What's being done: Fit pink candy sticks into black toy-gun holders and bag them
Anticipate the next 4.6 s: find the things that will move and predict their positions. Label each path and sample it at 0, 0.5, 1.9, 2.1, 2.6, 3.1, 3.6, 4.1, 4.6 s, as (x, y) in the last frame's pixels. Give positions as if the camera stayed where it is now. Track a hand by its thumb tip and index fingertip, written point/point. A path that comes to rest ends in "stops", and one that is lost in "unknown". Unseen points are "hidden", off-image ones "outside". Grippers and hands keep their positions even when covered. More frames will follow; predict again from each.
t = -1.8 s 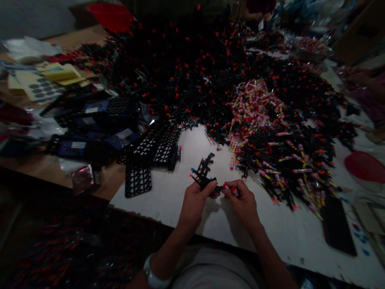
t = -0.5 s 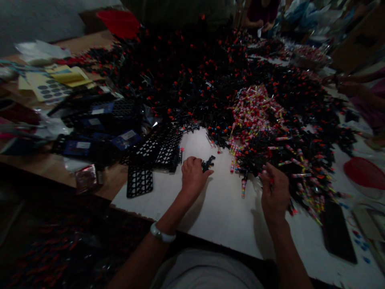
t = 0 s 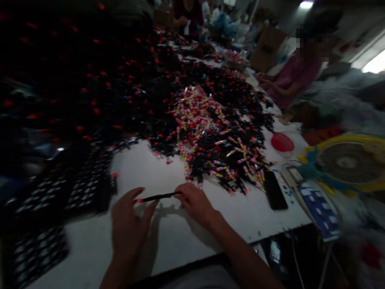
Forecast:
bunch of pink candy sticks: hidden hidden hidden hidden hidden (180, 180) (175, 184) (170, 187) (175, 187)
left hand: (155, 201)/(143, 191) (169, 203)/(168, 201) (153, 181)/(154, 173) (157, 153)/(145, 142) (154, 167)/(151, 152) (142, 205)/(127, 193) (155, 210)/(141, 196) stops
right hand: (176, 196)/(174, 196) (190, 204)/(186, 197) (206, 170)/(224, 151) (173, 159)/(175, 144) (162, 170)/(163, 158) (191, 188)/(192, 174) (184, 185)/(181, 183) (173, 187)/(170, 183) (175, 191)/(178, 185)

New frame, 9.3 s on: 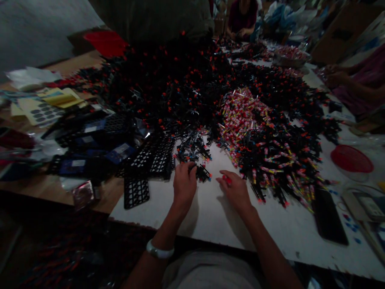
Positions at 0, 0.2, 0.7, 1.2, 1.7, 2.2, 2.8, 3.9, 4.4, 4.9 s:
black toy gun with orange tip: (199, 171) (194, 173) (214, 186) (212, 180) (207, 178) (206, 180) (204, 181) hidden hidden hidden
bunch of pink candy sticks: (227, 180) (212, 178) (238, 192) (229, 178) (226, 197) (231, 195) (221, 198) (221, 187) (225, 189) (227, 193)
left hand: (194, 168)/(195, 165) (198, 177)/(200, 183) (199, 177)/(209, 190) (210, 189)/(210, 189) (212, 185)/(214, 184) (217, 188)/(215, 186) (214, 187)/(212, 187) (206, 185)/(200, 183) (212, 187)/(210, 188) (210, 184)/(208, 184)
right hand: (220, 178)/(221, 172) (207, 179)/(208, 176) (229, 186)/(226, 183) (223, 178)/(219, 170) (217, 196)/(218, 193) (222, 193)/(223, 190) (216, 197)/(215, 192) (212, 187)/(211, 184) (219, 192)/(219, 185) (221, 193)/(218, 192)

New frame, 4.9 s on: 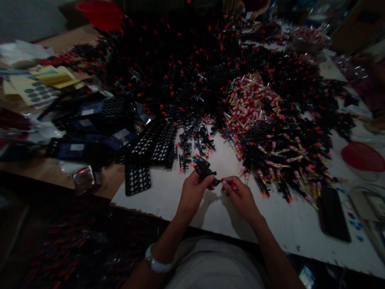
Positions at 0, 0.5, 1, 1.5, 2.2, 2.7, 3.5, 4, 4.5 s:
black toy gun with blue sight: (205, 170) (205, 170) (205, 170) (217, 170) (234, 170) stops
black toy gun with green sight: hidden hidden hidden (201, 166) (199, 171) (200, 174) (202, 174) (202, 175) hidden
bunch of pink candy sticks: (230, 185) (231, 186) (228, 189) (270, 167) (218, 180) (225, 181) (226, 183) (220, 184) hidden
left hand: (214, 175)/(212, 175) (214, 174)/(212, 175) (214, 175)/(212, 176) (204, 165)/(205, 164) (208, 169)/(207, 173) (208, 174)/(207, 174) (212, 175)/(210, 176) (210, 174)/(209, 176) (187, 167)/(180, 161)
right hand: (225, 185)/(222, 183) (224, 185)/(224, 182) (221, 188)/(222, 185) (259, 162)/(259, 154) (219, 182)/(213, 176) (221, 185)/(221, 175) (220, 184)/(218, 179) (216, 188)/(218, 174) (250, 163)/(255, 148)

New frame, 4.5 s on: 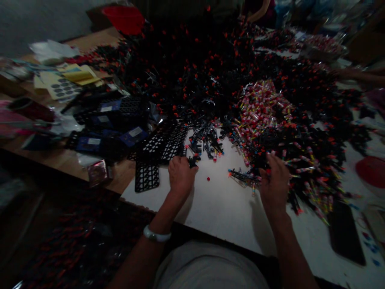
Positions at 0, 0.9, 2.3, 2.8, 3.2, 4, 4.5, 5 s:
black toy gun with orange tip: (191, 162) (211, 175) (215, 172) (226, 171) (261, 165) hidden hidden hidden
left hand: (196, 168)/(189, 162) (215, 176)/(216, 178) (220, 173)/(220, 174) (231, 173)/(232, 173) (223, 168)/(226, 170) (218, 172)/(215, 168) (193, 153)/(185, 144) (164, 139)/(151, 135)
right hand: (261, 169)/(267, 155) (225, 188)/(225, 179) (224, 183)/(227, 177) (235, 183)/(235, 176) (259, 173)/(267, 163) (294, 192)/(289, 186) unknown

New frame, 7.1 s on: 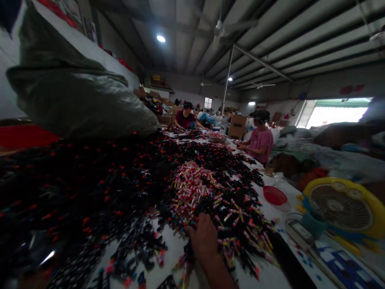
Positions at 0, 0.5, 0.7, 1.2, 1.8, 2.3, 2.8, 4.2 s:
black toy gun with candy stick, green sight: hidden hidden hidden (199, 259) (184, 282) outside outside outside
black toy gun with candy stick: hidden hidden hidden hidden hidden hidden (205, 255) (188, 286)
right hand: (191, 234)/(196, 222) (205, 227)/(201, 220) (204, 236)/(200, 229) (187, 288)/(186, 283) outside outside (208, 269)/(215, 266) outside/(195, 288)

